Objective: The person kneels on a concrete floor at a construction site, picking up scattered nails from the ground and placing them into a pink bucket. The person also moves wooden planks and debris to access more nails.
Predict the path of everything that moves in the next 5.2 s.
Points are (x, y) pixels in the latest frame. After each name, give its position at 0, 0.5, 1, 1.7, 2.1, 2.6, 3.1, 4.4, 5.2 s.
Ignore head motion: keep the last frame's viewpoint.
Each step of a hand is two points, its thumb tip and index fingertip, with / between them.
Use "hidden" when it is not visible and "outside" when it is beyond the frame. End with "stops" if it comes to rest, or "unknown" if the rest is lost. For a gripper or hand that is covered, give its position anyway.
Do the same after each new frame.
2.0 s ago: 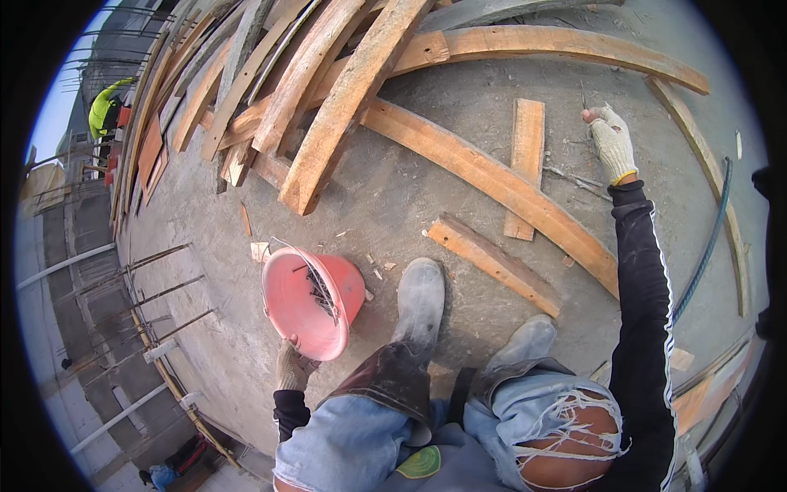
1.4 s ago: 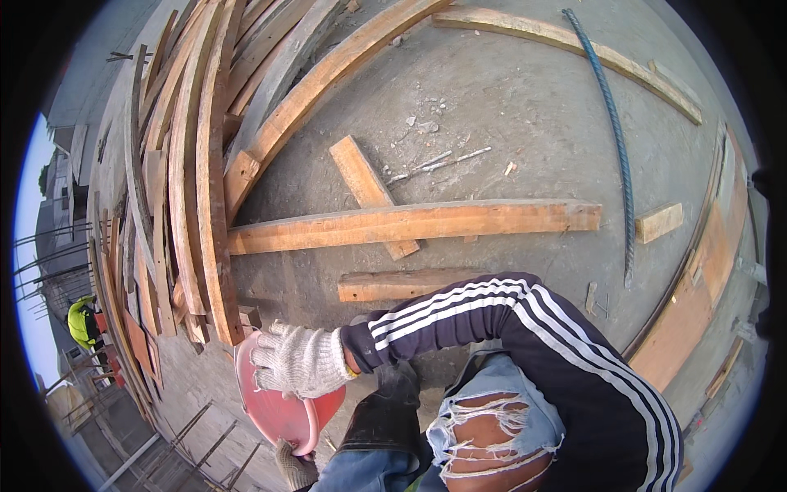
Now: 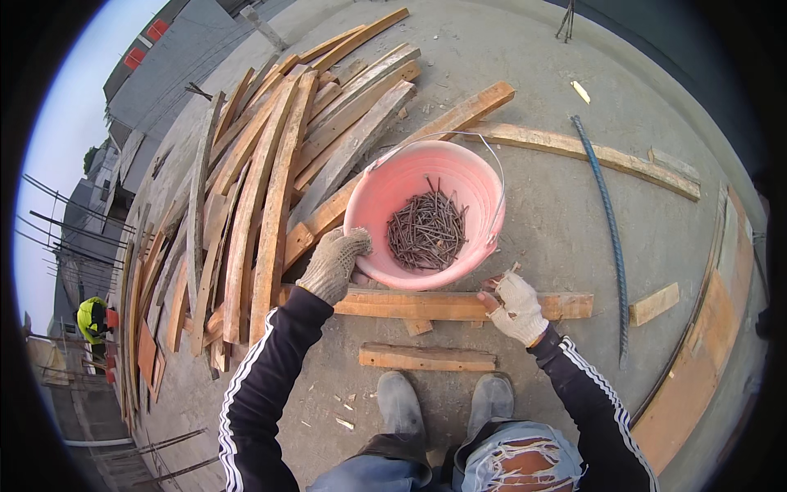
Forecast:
pink plastic bucket: (425, 215) (525, 185) stops
grey cement-stained plank: (350, 150) (350, 150) (369, 163) (414, 209) (426, 199) stops
long orange wooden plank: (344, 203) (344, 203) (344, 203) (443, 213) (466, 225) stops
small bunch of rusty nails: hidden hidden hidden (361, 175) (361, 175) (367, 163) (430, 125) (415, 133) hidden
left hand: (364, 238)/(367, 245) (449, 184)/(451, 181) (367, 175)/(352, 153) (399, 208)/(388, 184) (352, 175)/(341, 178) (368, 177)/(361, 172) (435, 143)/(426, 129) (418, 144)/(410, 139) (426, 153)/(419, 150)
right hand: (481, 297)/(489, 285) (425, 235)/(432, 236) (426, 219)/(436, 219) (432, 237)/(432, 223) stops

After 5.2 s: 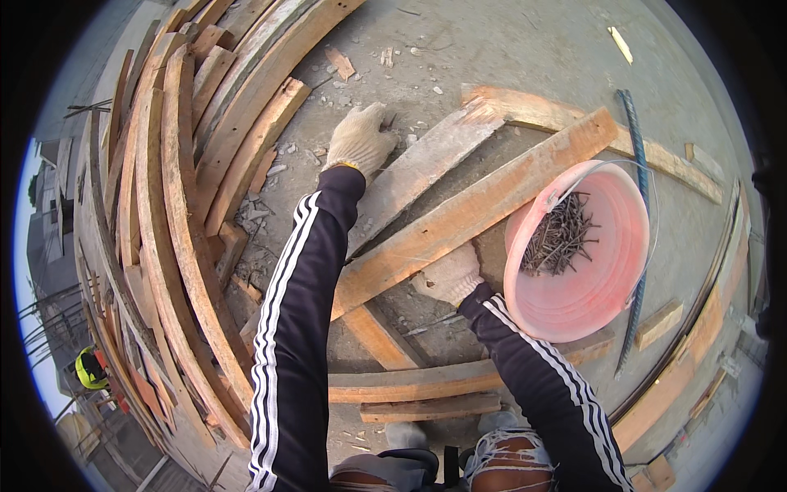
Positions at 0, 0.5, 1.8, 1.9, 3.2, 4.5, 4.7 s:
left hand: (395, 135)/(382, 128) (378, 144)/(359, 126) (265, 207)/(268, 195) (266, 207)/(269, 196) (588, 238)/(584, 181) (405, 27)/(404, 22) (402, 29)/(402, 24)
right hand: (413, 271)/(408, 245) (420, 268)/(416, 244) (420, 270)/(413, 245) (420, 270)/(413, 245) (417, 271)/(416, 242) (400, 283)/(394, 254) (396, 278)/(392, 249)

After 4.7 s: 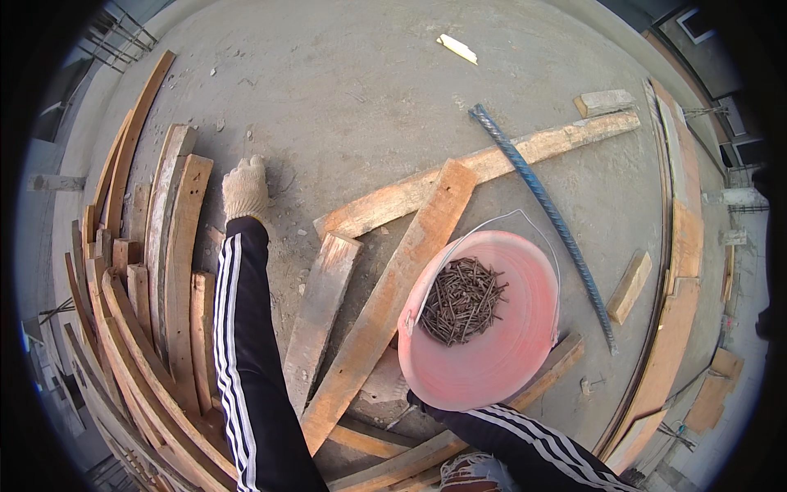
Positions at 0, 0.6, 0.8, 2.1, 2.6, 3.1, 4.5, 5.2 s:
left hand: (256, 172)/(255, 165) (259, 204)/(258, 193) (264, 207)/(267, 199) (249, 188)/(237, 191) (276, 193)/(265, 195) (278, 202)/(266, 196) (260, 374)/(242, 370) (245, 373)/(232, 378)
right hand: (359, 387)/(344, 366) (362, 383)/(347, 363) (363, 383)/(348, 363) (368, 391)/(355, 365) (367, 388)/(356, 365) (367, 381)/(357, 359) (369, 365)/(357, 348) (370, 365)/(355, 349)

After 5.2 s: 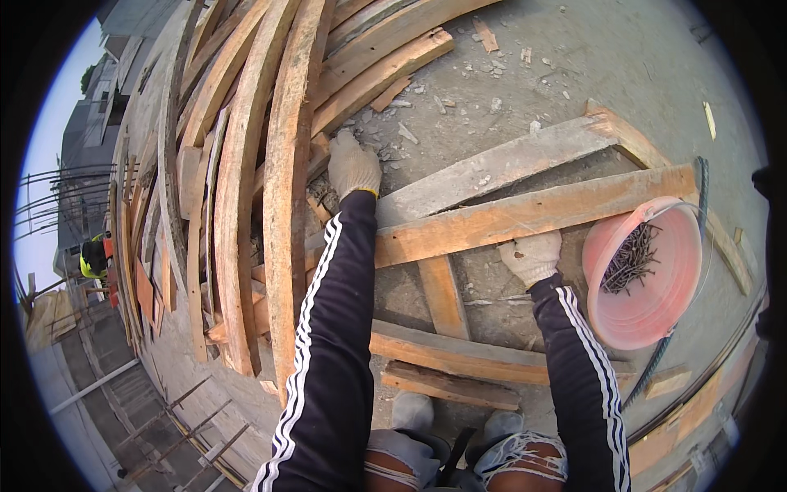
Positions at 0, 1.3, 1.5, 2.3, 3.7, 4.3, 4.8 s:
left hand: (370, 146)/(351, 140) (568, 170)/(568, 145) (371, 165)/(363, 153) (321, 184)/(316, 191) (358, 179)/(348, 180) (368, 167)/(355, 167) (368, 162)/(362, 157)

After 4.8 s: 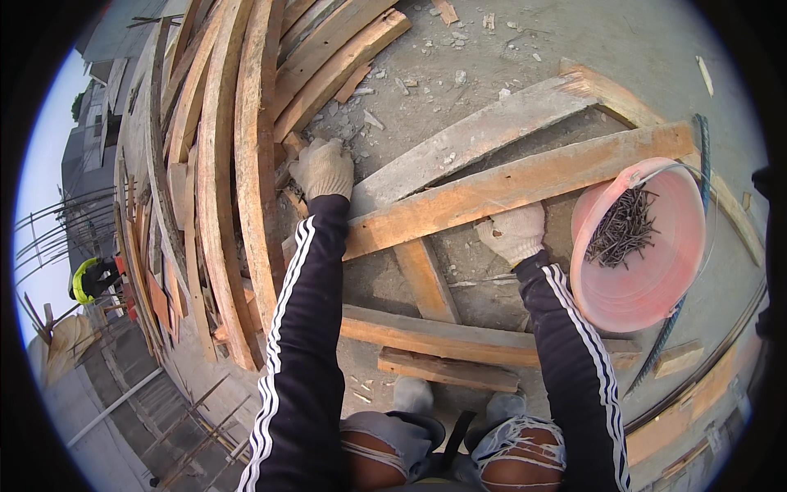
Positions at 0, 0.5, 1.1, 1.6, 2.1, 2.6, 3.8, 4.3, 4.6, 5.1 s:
small orange wood wedge: (352, 84) (352, 84) (352, 84) (352, 84) (352, 84) (352, 84) (385, 99) (394, 97) stops
small bunch of rusty nails: hidden (334, 121) (660, 240) hidden hidden hidden hidden hidden hidden hidden
left hand: (343, 153)/(337, 149) (335, 132)/(327, 137) (626, 212)/(642, 160) (353, 140)/(347, 129) (361, 151)/(354, 133) (365, 152)/(358, 147) (359, 100)/(357, 87) (357, 100)/(361, 89) (359, 101)/(360, 92) (366, 95)/(368, 86)

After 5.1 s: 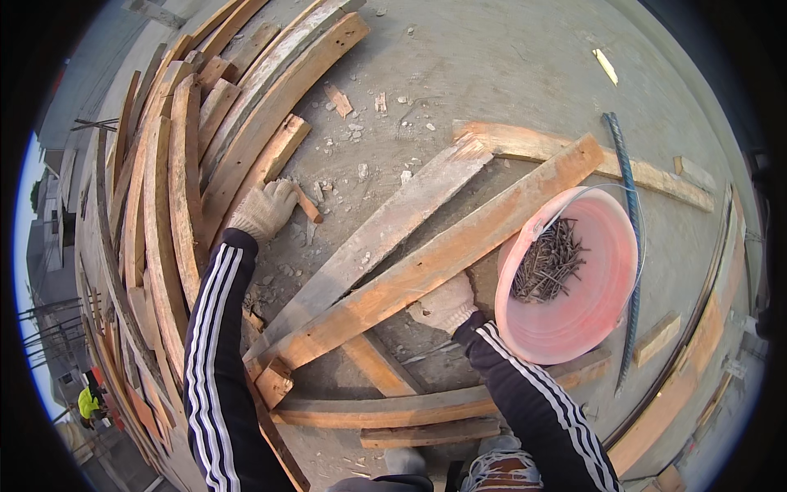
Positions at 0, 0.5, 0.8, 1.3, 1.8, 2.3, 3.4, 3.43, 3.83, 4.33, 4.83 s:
long speckled wooden beam: (187, 228) (187, 228) (187, 228) (187, 228) (200, 309) (172, 316) (143, 322) (142, 324) (145, 308) (220, 325) (208, 287)
long pale wooden beam: (159, 240) (159, 240) (159, 240) (159, 240) (159, 240) (149, 323) hidden hidden hidden (167, 314) hidden
left hand: (286, 203)/(287, 192) (283, 198)/(282, 185) (359, 190)/(345, 173) (359, 358)/(337, 322) (269, 432)/(231, 415) (196, 409)/(172, 396) (187, 371)/(189, 359) (185, 369)/(187, 357) (221, 380)/(218, 374) (243, 387)/(245, 383) (187, 355)/(183, 346)
right hand: (409, 302)/(402, 275) (406, 304)/(400, 275) (408, 297)/(403, 274) (421, 282)/(417, 257) (433, 263)/(441, 244) (458, 320)/(461, 305) (317, 447)/(311, 415) (305, 434)/(299, 400) (286, 359)/(267, 337) (303, 381)/(284, 358) (268, 377)/(259, 337)

